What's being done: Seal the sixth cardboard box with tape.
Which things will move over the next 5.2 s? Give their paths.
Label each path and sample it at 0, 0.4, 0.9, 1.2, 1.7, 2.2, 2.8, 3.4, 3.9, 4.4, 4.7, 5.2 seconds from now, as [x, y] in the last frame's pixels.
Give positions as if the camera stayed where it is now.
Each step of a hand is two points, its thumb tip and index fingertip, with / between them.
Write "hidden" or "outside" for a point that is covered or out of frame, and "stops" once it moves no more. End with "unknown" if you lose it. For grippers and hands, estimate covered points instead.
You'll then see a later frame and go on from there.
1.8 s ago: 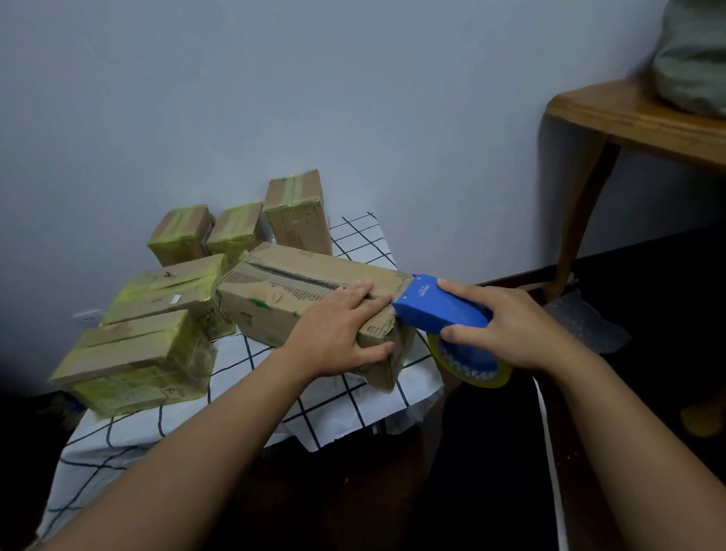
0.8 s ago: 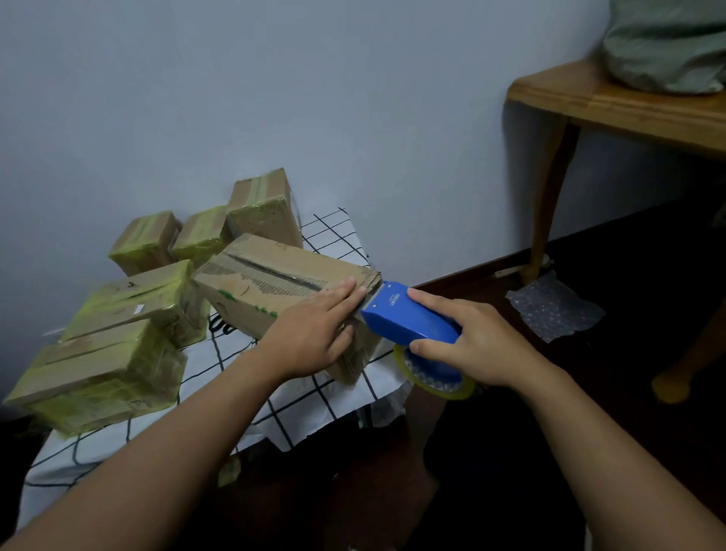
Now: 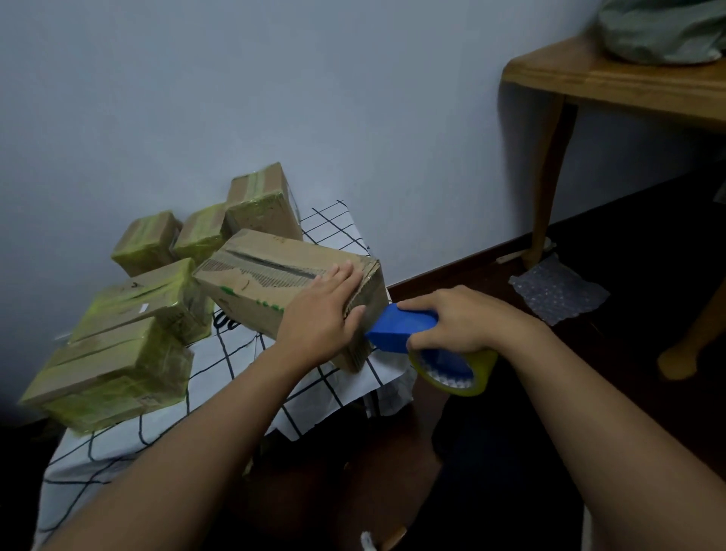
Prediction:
cardboard box with torn top: [286, 289] [286, 288] [285, 289] [289, 299] [278, 312] [292, 293] [299, 274] [302, 282] stops
blue tape dispenser with yellowish tape roll: [431, 344] [420, 328] [423, 335] [461, 319] [396, 309] [390, 294] [338, 256] [300, 238] stops
left hand: [364, 304]/[358, 265] [364, 305]/[358, 260] [363, 307]/[359, 260] [349, 322]/[356, 274] [318, 373]/[297, 314] [308, 363]/[298, 312] [310, 326]/[291, 285] [313, 315]/[290, 288] [301, 331]/[281, 288] [288, 302]/[276, 284] [292, 316]/[277, 285] [305, 322]/[273, 283]
right hand: [405, 340]/[390, 299] [381, 326]/[384, 307] [382, 333]/[400, 314] [424, 306]/[420, 283] [384, 299]/[397, 255] [380, 287]/[401, 239] [327, 259]/[348, 206] [288, 236]/[310, 188] stops

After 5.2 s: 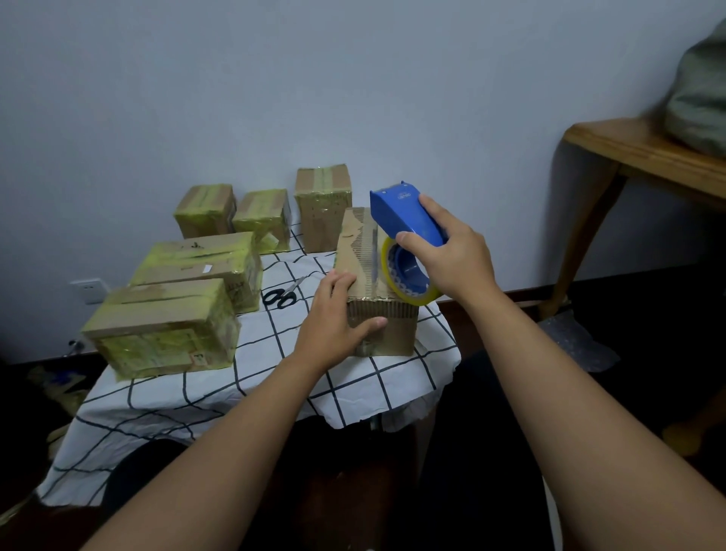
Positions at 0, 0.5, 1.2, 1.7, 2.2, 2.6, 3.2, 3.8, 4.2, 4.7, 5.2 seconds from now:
blue tape dispenser with yellowish tape roll: [408, 239] [408, 239] [412, 239] [400, 281] [394, 302] [402, 311] [401, 311] [452, 300] [450, 289] [441, 289] [437, 291]
left hand: [380, 316]/[352, 272] [388, 316]/[385, 275] [379, 346]/[372, 287] [343, 214]/[368, 251] [326, 251]/[353, 273] [335, 297]/[343, 296] [333, 299]/[341, 300] [325, 266]/[323, 277] [332, 294]/[332, 304] [332, 286]/[328, 299] [329, 294]/[323, 304]
right hand: [403, 230]/[425, 193] [404, 231]/[425, 193] [405, 231]/[428, 192] [404, 286]/[401, 225] [400, 307]/[393, 246] [403, 325]/[388, 256] [391, 328]/[384, 264] [442, 305]/[428, 253] [438, 293]/[413, 250] [425, 291]/[400, 250] [423, 293]/[399, 253]

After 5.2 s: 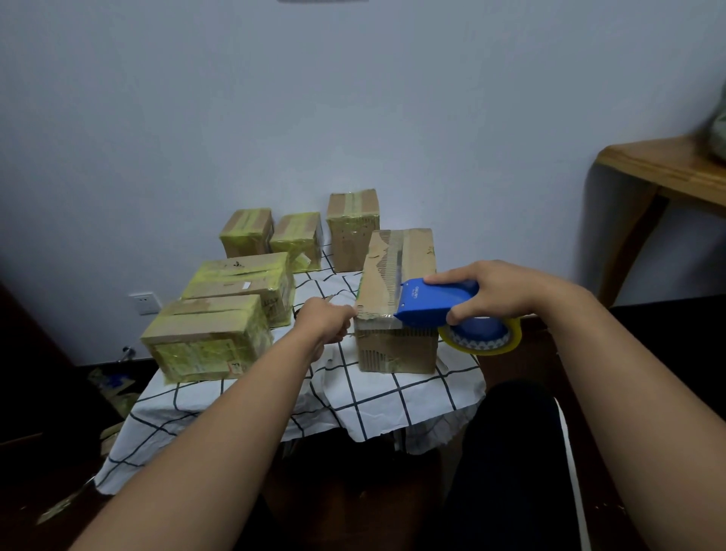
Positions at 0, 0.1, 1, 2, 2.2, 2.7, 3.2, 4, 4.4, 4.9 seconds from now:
blue tape dispenser with yellowish tape roll: [456, 312] [456, 313] [455, 312] [496, 329] [498, 332] [532, 341] [512, 338] [499, 334] [515, 357] [497, 300]
left hand: [354, 312]/[349, 321] [356, 308]/[346, 318] [392, 334]/[393, 310] [412, 352]/[413, 318] [434, 341]/[427, 317] [407, 357]/[426, 313] [406, 354]/[435, 313] [413, 349]/[440, 310] [425, 323]/[446, 295] [439, 328]/[446, 308]
right hand: [441, 314]/[420, 275] [441, 314]/[420, 275] [445, 316]/[425, 274] [488, 335]/[473, 292] [490, 337]/[477, 294] [523, 349]/[508, 303] [507, 345]/[474, 305] [485, 335]/[453, 306] [506, 361]/[480, 344] [487, 289]/[500, 258]

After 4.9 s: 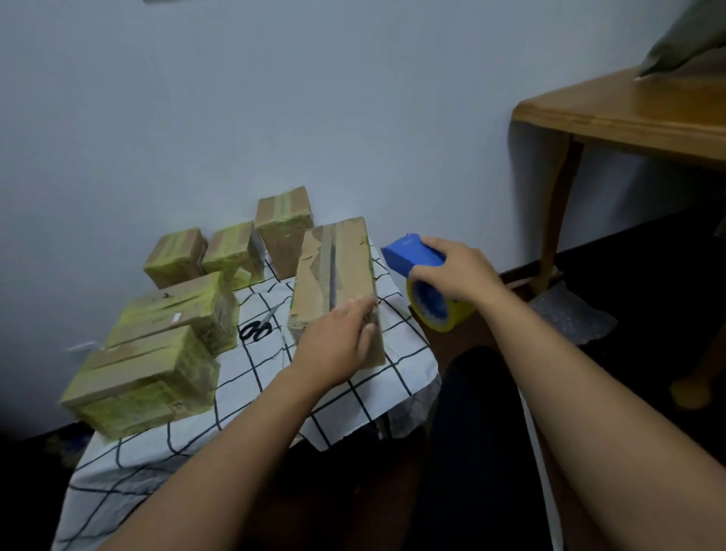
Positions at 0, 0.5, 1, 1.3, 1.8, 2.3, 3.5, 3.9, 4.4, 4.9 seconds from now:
blue tape dispenser with yellowish tape roll: [425, 278] [408, 293] [399, 296] [404, 296] [391, 232] [348, 242] stops
left hand: [371, 321]/[376, 298] [369, 340]/[377, 311] [375, 339]/[379, 314] [361, 338]/[350, 279] [316, 350]/[300, 312] [308, 352]/[293, 320] [304, 329]/[302, 342] [303, 333]/[301, 341] [307, 332]/[301, 341] [313, 327]/[300, 336]
right hand: [412, 270]/[422, 236] [400, 291]/[421, 262] [394, 297]/[412, 265] [395, 295]/[416, 265] [382, 231]/[411, 190] [339, 239]/[356, 197] [338, 243]/[358, 199] stops

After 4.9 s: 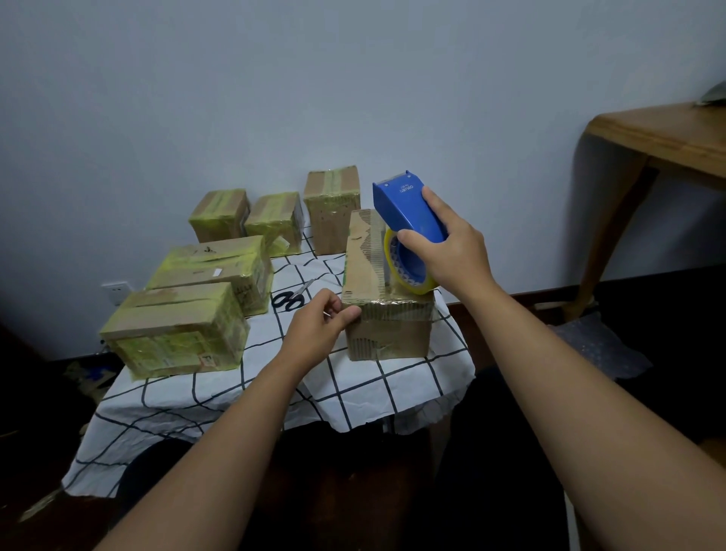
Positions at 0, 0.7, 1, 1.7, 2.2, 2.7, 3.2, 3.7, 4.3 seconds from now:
cardboard box with torn top: [387, 285] [387, 285] [387, 285] [387, 286] [376, 281] stops
left hand: [356, 307]/[341, 314] [361, 316]/[339, 318] [374, 319]/[341, 318] [381, 306]/[346, 297] [359, 305]/[337, 269] [370, 300]/[348, 273] [385, 312]/[349, 276] [395, 315]/[349, 277] [430, 328]/[377, 275]

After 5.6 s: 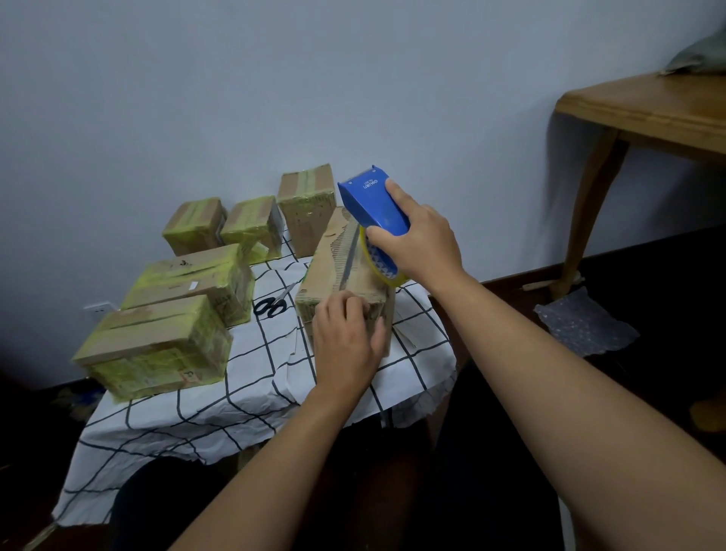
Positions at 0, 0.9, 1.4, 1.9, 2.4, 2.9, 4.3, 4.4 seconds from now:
left hand: [375, 318]/[360, 313] [383, 310]/[370, 300] [383, 310]/[364, 300] [381, 315]/[367, 304] [409, 308]/[368, 302] [377, 309]/[365, 300] [378, 314]/[374, 298] [381, 310]/[379, 299]

